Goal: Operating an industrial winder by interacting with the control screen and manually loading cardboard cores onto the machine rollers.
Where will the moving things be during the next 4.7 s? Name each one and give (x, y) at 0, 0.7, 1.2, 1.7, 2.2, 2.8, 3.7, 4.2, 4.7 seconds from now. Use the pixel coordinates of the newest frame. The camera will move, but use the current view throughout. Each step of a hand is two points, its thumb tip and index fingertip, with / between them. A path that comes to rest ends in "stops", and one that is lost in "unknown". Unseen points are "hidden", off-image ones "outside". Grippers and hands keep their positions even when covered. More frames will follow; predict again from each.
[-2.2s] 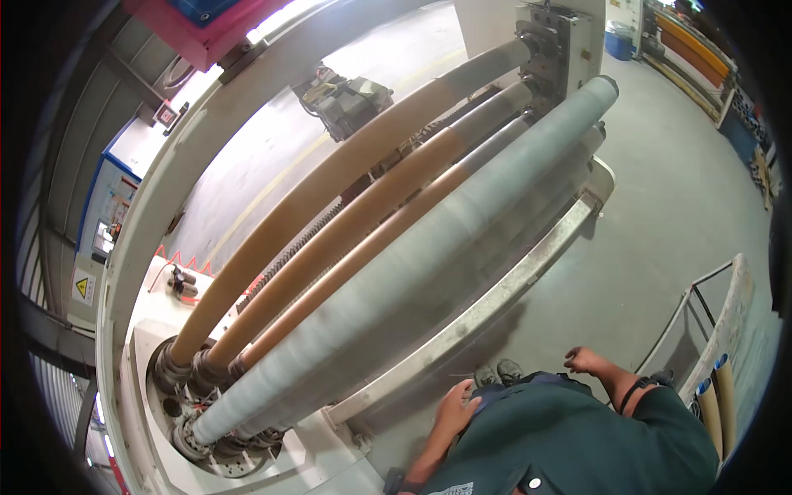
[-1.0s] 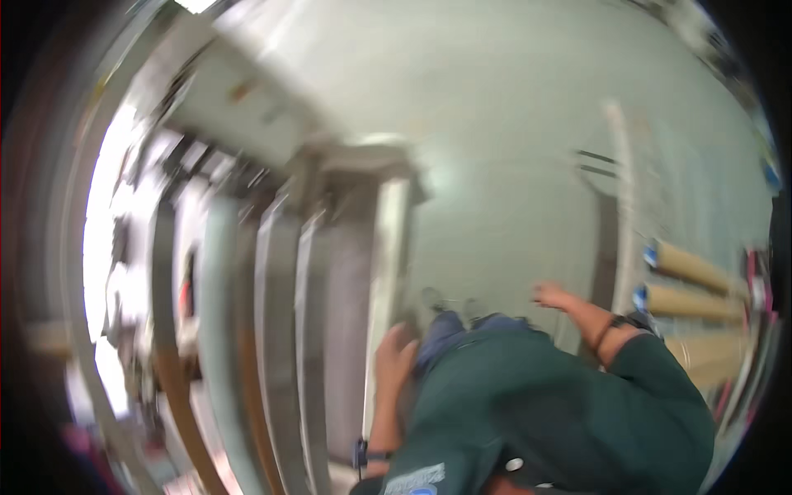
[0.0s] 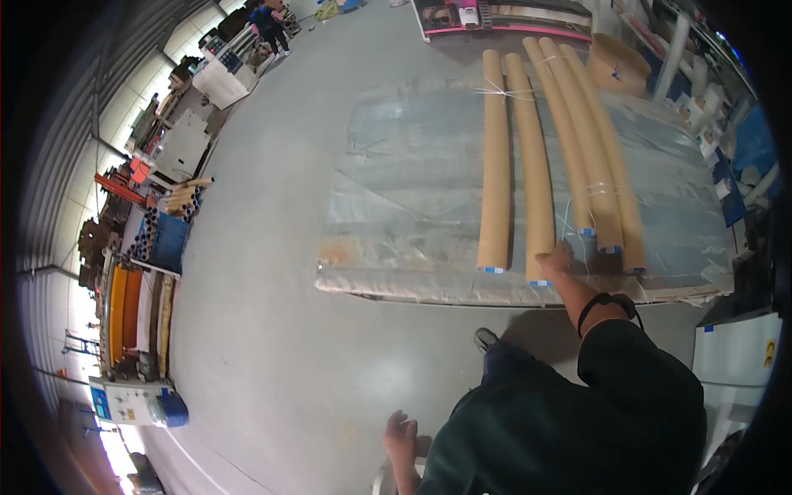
long brown cardboard core: (533, 161) (529, 215) (501, 366) (522, 416) outside outside outside outside outside
left hand: (413, 424)/(400, 413) (423, 314)/(425, 296) (499, 260)/(519, 275) (552, 376)/(558, 382) outside outside outside outside outside
right hand: (536, 254)/(550, 240) (517, 353)/(545, 329) (442, 492)/(476, 468) (423, 461)/(466, 460) (358, 488)/outside (275, 484)/outside outside outside outside

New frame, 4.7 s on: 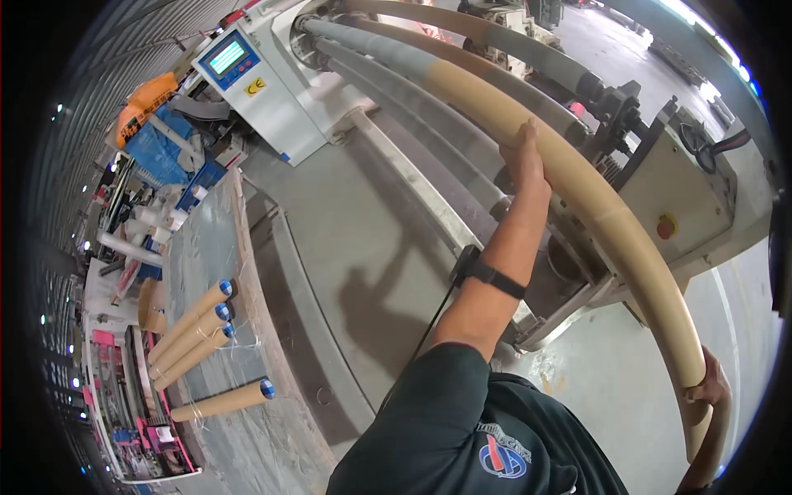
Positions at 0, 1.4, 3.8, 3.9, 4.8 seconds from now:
long brown cardboard core: (600, 208) (405, 65) (363, 37) stops
long brown cardboard core: (220, 403) (220, 403) (220, 403) (220, 403) (215, 382)
left hand: (533, 120)/(517, 124) (339, 29)/(347, 31) (292, 280)/(291, 287) (274, 305)/(268, 311) (242, 339)/(246, 340)
right hand: (687, 396)/(695, 346) (425, 87)/(450, 78) (399, 33)/(404, 23) (346, 67)/(336, 53) (266, 264)/(262, 261)

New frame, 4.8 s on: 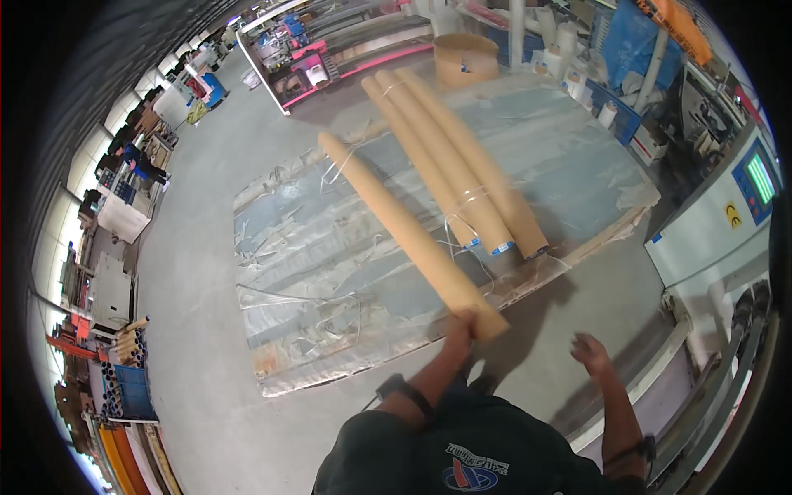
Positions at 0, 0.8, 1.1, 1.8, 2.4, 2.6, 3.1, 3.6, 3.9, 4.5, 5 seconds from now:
long brown cardboard core: (408, 235) (433, 345) (436, 405) outside outside outside outside outside outside outside outside
left hand: (477, 310)/(476, 306) (413, 267)/(426, 266) (419, 326)/(436, 326) (540, 460)/(549, 454) outside outside outside outside outside outside outside
right hand: (572, 360)/(575, 341) outside/(547, 468) outside outside outside outside outside outside outside outside outside

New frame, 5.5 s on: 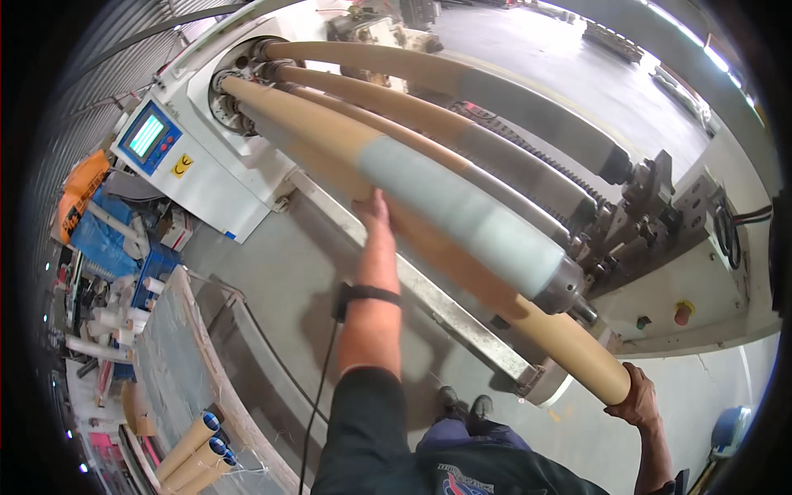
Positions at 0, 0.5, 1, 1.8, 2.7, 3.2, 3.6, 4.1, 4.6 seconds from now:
long brown cardboard core: (445, 257) (404, 240) (378, 188) (354, 162) (312, 117) stops
long brown cardboard core: hidden hidden hidden hidden (182, 442) (186, 460) (179, 458) (184, 455) (172, 456)
tied bundle of cardboard cores: (196, 459) (196, 459) (196, 459) (196, 459) (202, 461) (206, 475) (201, 471) (204, 467) (189, 469)
left hand: (366, 184)/(353, 192) (343, 164)/(338, 170) (291, 126)/(282, 139) (284, 166)/(281, 171) (223, 450)/(231, 459) (232, 451)/(238, 460) (228, 453)/(229, 466) (231, 457)/(224, 469) (204, 472)/(191, 474)
right hand: (605, 412)/(622, 366) (560, 373)/(570, 332) (431, 269)/(454, 230) (371, 217)/(388, 178) (274, 302)/(259, 269) (210, 415)/(193, 402) (219, 437)/(202, 421) (223, 434)/(205, 417) (224, 445)/(213, 429)

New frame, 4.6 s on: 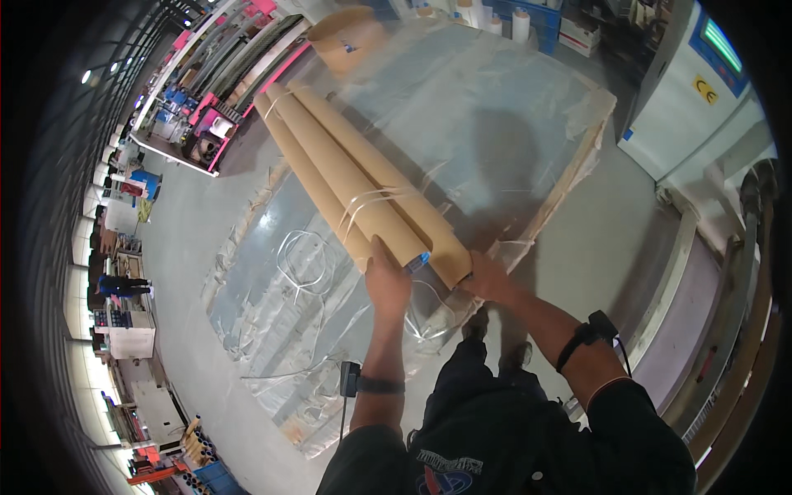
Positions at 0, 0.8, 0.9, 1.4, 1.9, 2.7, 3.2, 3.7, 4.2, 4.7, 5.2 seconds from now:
long brown cardboard core: (384, 177) (381, 157) (383, 157) (436, 223) (468, 285) (497, 447) outside outside outside outside outside
tied bundle of cardboard cores: (356, 179) (364, 151) (365, 150) (368, 159) stops
left hand: (398, 266)/(377, 238) (448, 269)/(448, 247) (440, 262)/(437, 240) (409, 222)/(389, 198) (412, 230)/(390, 209) (438, 300)/(463, 299) (564, 421)/(573, 415) outside outside outside outside
right hand: (459, 285)/(471, 250) (436, 237)/(455, 210) (439, 240)/(458, 213) (523, 380)/(523, 349) (509, 411)/(523, 381) outside outside outside outside outside outside

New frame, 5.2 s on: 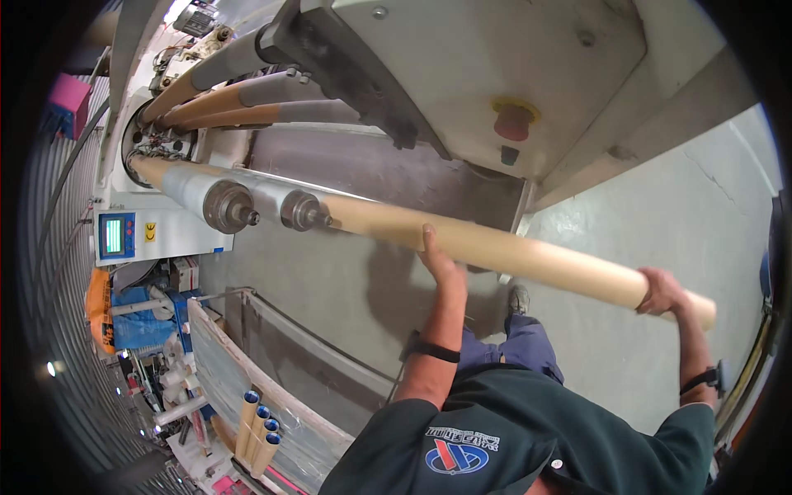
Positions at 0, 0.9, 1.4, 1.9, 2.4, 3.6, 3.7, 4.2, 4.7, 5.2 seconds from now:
long brown cardboard core: (150, 171) (150, 171) (150, 171) (150, 171) (150, 171) (157, 161) (160, 160) (170, 152) (171, 152) (152, 166)
long brown cardboard core: (514, 255) (357, 211) (280, 185) (254, 177) (236, 171) (196, 177) (196, 177) (196, 177) (196, 177) hidden
left hand: (424, 229)/(429, 219) (276, 176)/(285, 184) (234, 163)/(243, 173) (213, 163)/(220, 170) (203, 156)/(209, 162) (144, 164)/(145, 156) stops
right hand: (639, 315)/(638, 281) (431, 253)/(435, 216) (313, 211)/(321, 191) (256, 205)/(264, 190) (238, 187)/(245, 175) (164, 170)/(167, 156) (165, 169)/(169, 155) (183, 176)/(162, 157) stops

